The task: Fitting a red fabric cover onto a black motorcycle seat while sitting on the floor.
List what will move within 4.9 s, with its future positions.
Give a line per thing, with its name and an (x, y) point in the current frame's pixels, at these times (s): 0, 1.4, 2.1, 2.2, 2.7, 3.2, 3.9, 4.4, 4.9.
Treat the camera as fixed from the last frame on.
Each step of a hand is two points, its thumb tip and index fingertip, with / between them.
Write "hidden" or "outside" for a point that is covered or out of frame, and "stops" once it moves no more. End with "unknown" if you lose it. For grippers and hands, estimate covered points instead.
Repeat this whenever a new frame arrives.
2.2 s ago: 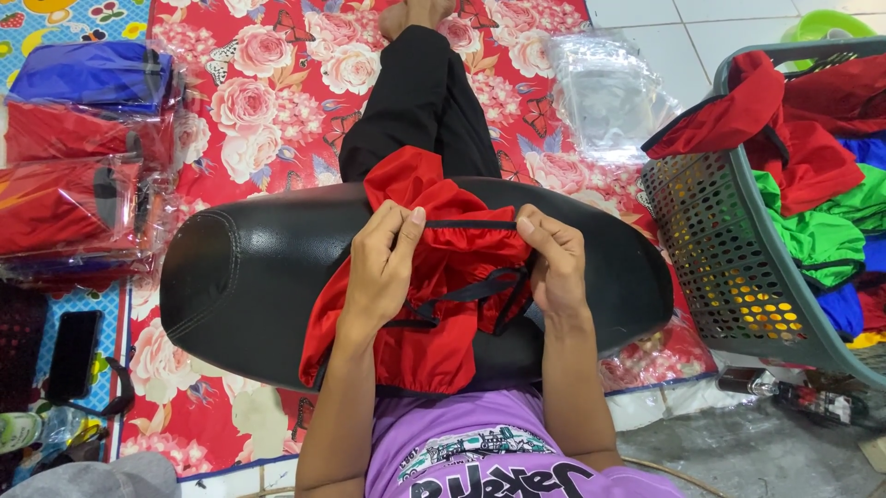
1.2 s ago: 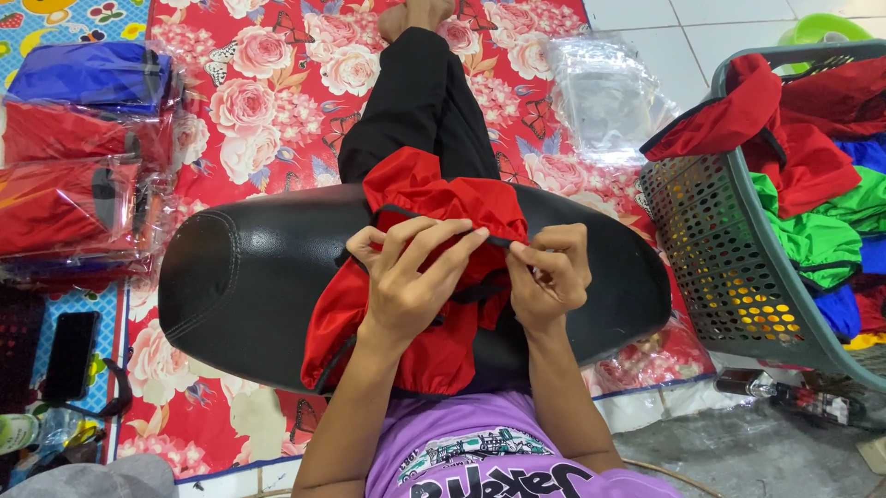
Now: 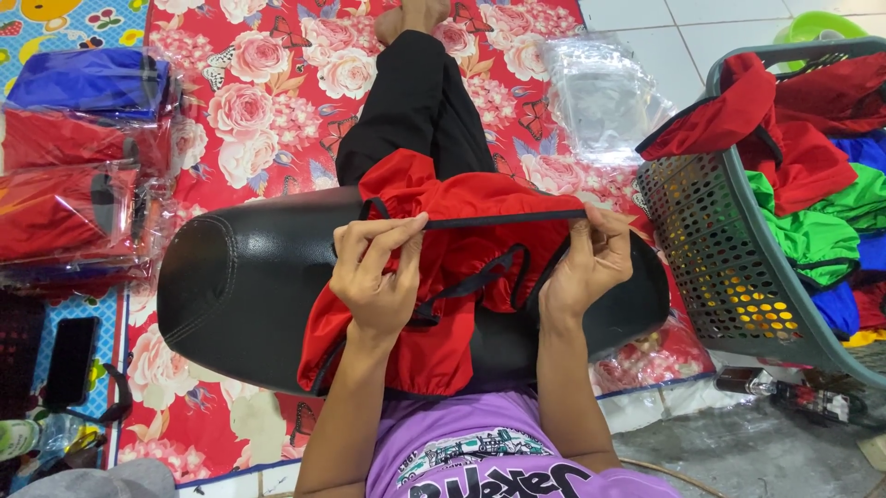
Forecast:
red fabric seat cover: (443, 271) (432, 278) (432, 286) (439, 302) (436, 276) (435, 271) (427, 282) stops
left hand: (418, 218)/(426, 219) (414, 220)/(436, 209) (462, 256)/(474, 233) (456, 243)/(470, 238) (417, 224)/(427, 233) (411, 221)/(415, 222) (414, 218)/(417, 250) (431, 236)/(434, 246) (401, 227)/(436, 219)
right hand: (576, 206)/(585, 210) (534, 210)/(539, 208) (507, 231)/(510, 241) (498, 234)/(499, 244) (529, 219)/(538, 219) (565, 212)/(572, 213) (496, 242)/(496, 261) (501, 233)/(496, 242) (524, 223)/(525, 226)

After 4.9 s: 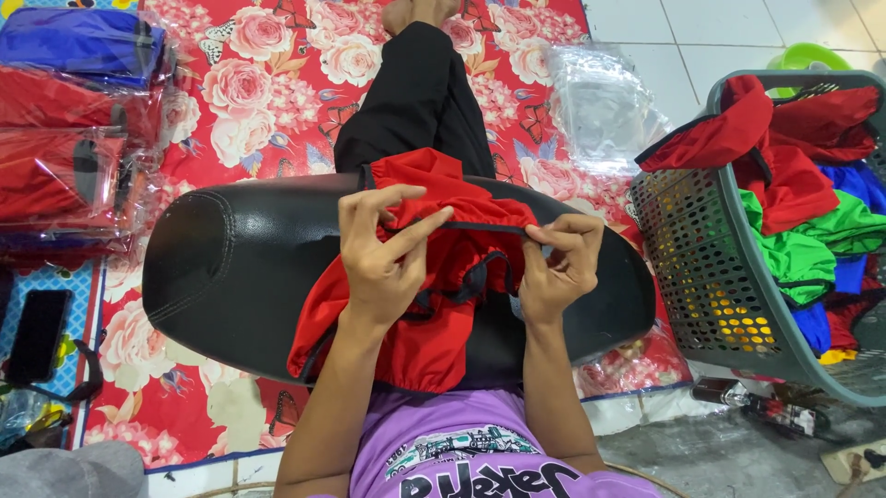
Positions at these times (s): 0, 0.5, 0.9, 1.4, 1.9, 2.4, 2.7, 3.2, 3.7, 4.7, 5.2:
red fabric seat cover: (438, 271) (443, 297) (442, 270) (442, 263) (441, 274) (437, 272) (440, 275) (434, 272) (445, 283) (441, 257) (442, 272)
left hand: (413, 216)/(452, 209) (460, 227)/(476, 240) (435, 213)/(437, 222) (421, 207)/(423, 212) (445, 214)/(451, 211) (433, 211)/(426, 247) (440, 221)/(450, 214) (459, 248)/(476, 229) (461, 220)/(476, 231) (399, 207)/(393, 208) (455, 224)/(459, 219)
right hand: (532, 222)/(534, 224) (497, 234)/(497, 241) (531, 220)/(540, 220) (571, 221)/(579, 220) (496, 225)/(503, 212) (528, 222)/(519, 247) (506, 229)/(511, 219) (550, 219)/(546, 227) (524, 228)/(519, 236) (579, 218)/(589, 211) (537, 211)/(545, 198)

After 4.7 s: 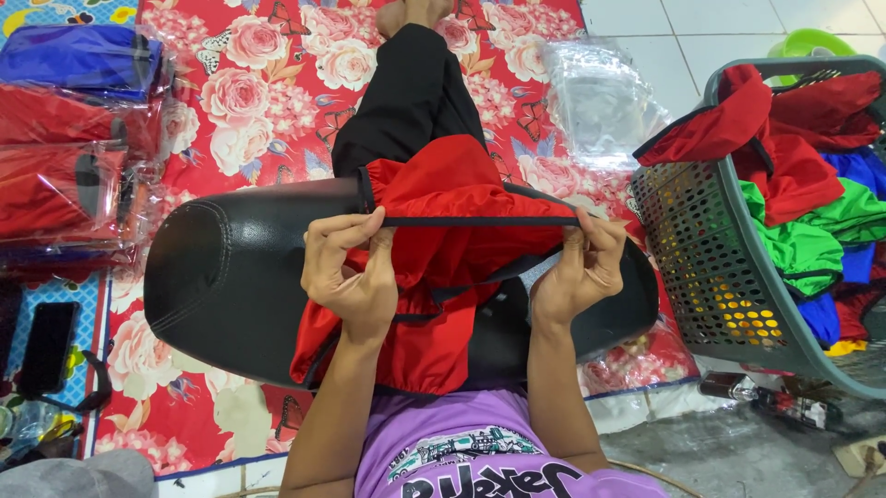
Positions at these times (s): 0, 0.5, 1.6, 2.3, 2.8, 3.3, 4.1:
red fabric seat cover: (435, 260) (437, 275) (432, 273) (446, 287) (440, 270) (435, 262) (431, 278)
left hand: (391, 211)/(383, 213) (447, 226)/(450, 221) (384, 210)/(399, 190) (464, 231)/(480, 239) (423, 220)/(434, 230) (406, 212)/(408, 215) (437, 233)/(433, 241)
right hand: (574, 215)/(583, 209) (532, 210)/(539, 197) (517, 219)/(526, 219) (506, 233)/(509, 241) (520, 220)/(532, 220) (547, 221)/(555, 222) (497, 234)/(495, 241)

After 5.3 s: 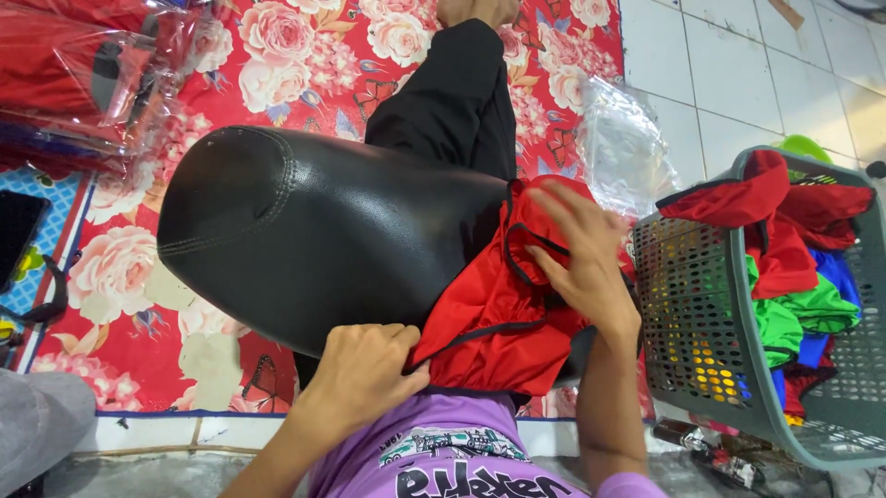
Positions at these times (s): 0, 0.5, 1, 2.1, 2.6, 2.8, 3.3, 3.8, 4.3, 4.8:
red fabric seat cover: (501, 297) (481, 187) (423, 192) (456, 128) (460, 122) (460, 122) (459, 123) (468, 132) (434, 180) (425, 200)
left hand: (427, 364)/(401, 353) (106, 189)/(55, 159) outside unknown
right hand: (534, 245)/(533, 200) (813, 172)/(818, 185) (742, 222)/(746, 212) (796, 205)/(837, 186) (735, 234)/(752, 162) unknown

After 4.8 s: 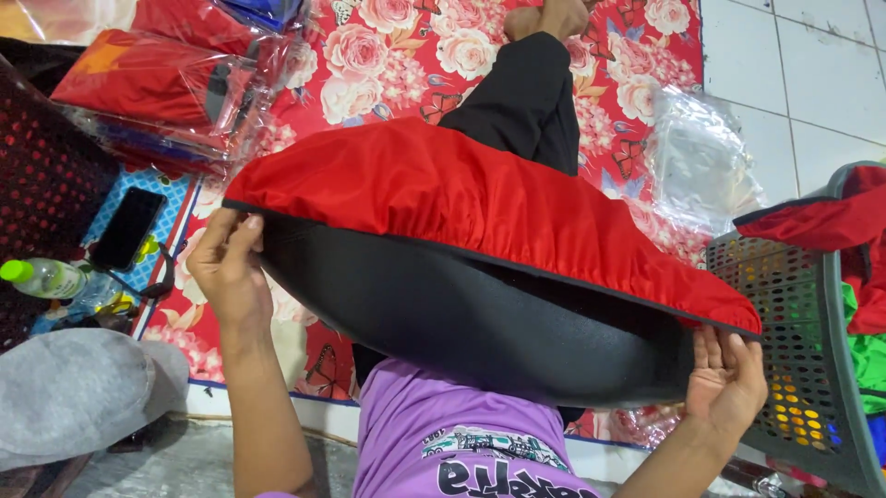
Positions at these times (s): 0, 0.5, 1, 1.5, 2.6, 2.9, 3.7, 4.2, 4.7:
red fabric seat cover: (478, 205) (479, 254) (478, 279) (495, 232) (485, 273) (486, 292) (465, 212) (461, 224) (468, 233)
left hand: (257, 219)/(252, 220) (216, 246)/(229, 246) (286, 298)/(299, 292) (181, 134)/(188, 173) (279, 154)/(275, 183) (311, 201)/(299, 220) (281, 133)/(292, 129) (246, 190)/(252, 183) (233, 254)/(234, 252)
right hand: (730, 341)/(740, 328) (743, 348)/(734, 328) (708, 341)/(704, 313) (749, 331)/(756, 299) (721, 352)/(732, 329) (774, 370)/(741, 340) (676, 301)/(682, 292) (672, 302)/(676, 293) (671, 301)/(674, 292)

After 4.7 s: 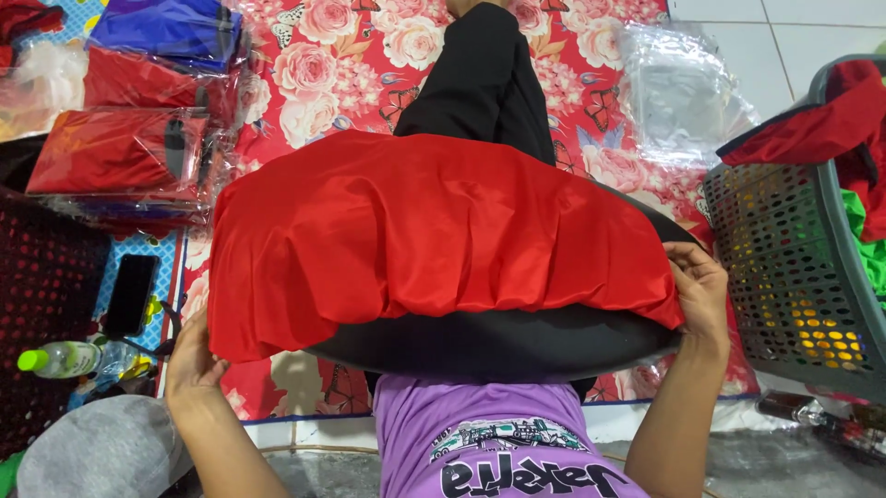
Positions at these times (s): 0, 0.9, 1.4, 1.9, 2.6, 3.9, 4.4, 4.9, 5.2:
red fabric seat cover: (440, 235) (448, 234) (455, 244) (461, 247) (474, 263) (470, 276) (468, 273) (454, 280) (461, 277)
black motorcycle seat: (454, 266) (454, 266) (454, 266) (454, 266) (454, 266) (478, 263) (475, 262) (462, 265) (467, 261)
left hand: (220, 307)/(221, 303) (191, 297)/(172, 284) (411, 378)/(414, 371) (481, 352)/(468, 310) (536, 390)/(543, 365) (226, 272)/(232, 275) (216, 273)/(225, 280) (213, 184)/(214, 222) (266, 217)/(252, 263)
right hand: (661, 257)/(663, 247) (679, 261)/(687, 250) (777, 274)/(790, 269) (739, 278)/(750, 269) (752, 279)/(750, 276) (725, 303)/(703, 331) (725, 302)/(710, 330) (723, 305)/(720, 326) (723, 304)/(719, 324)

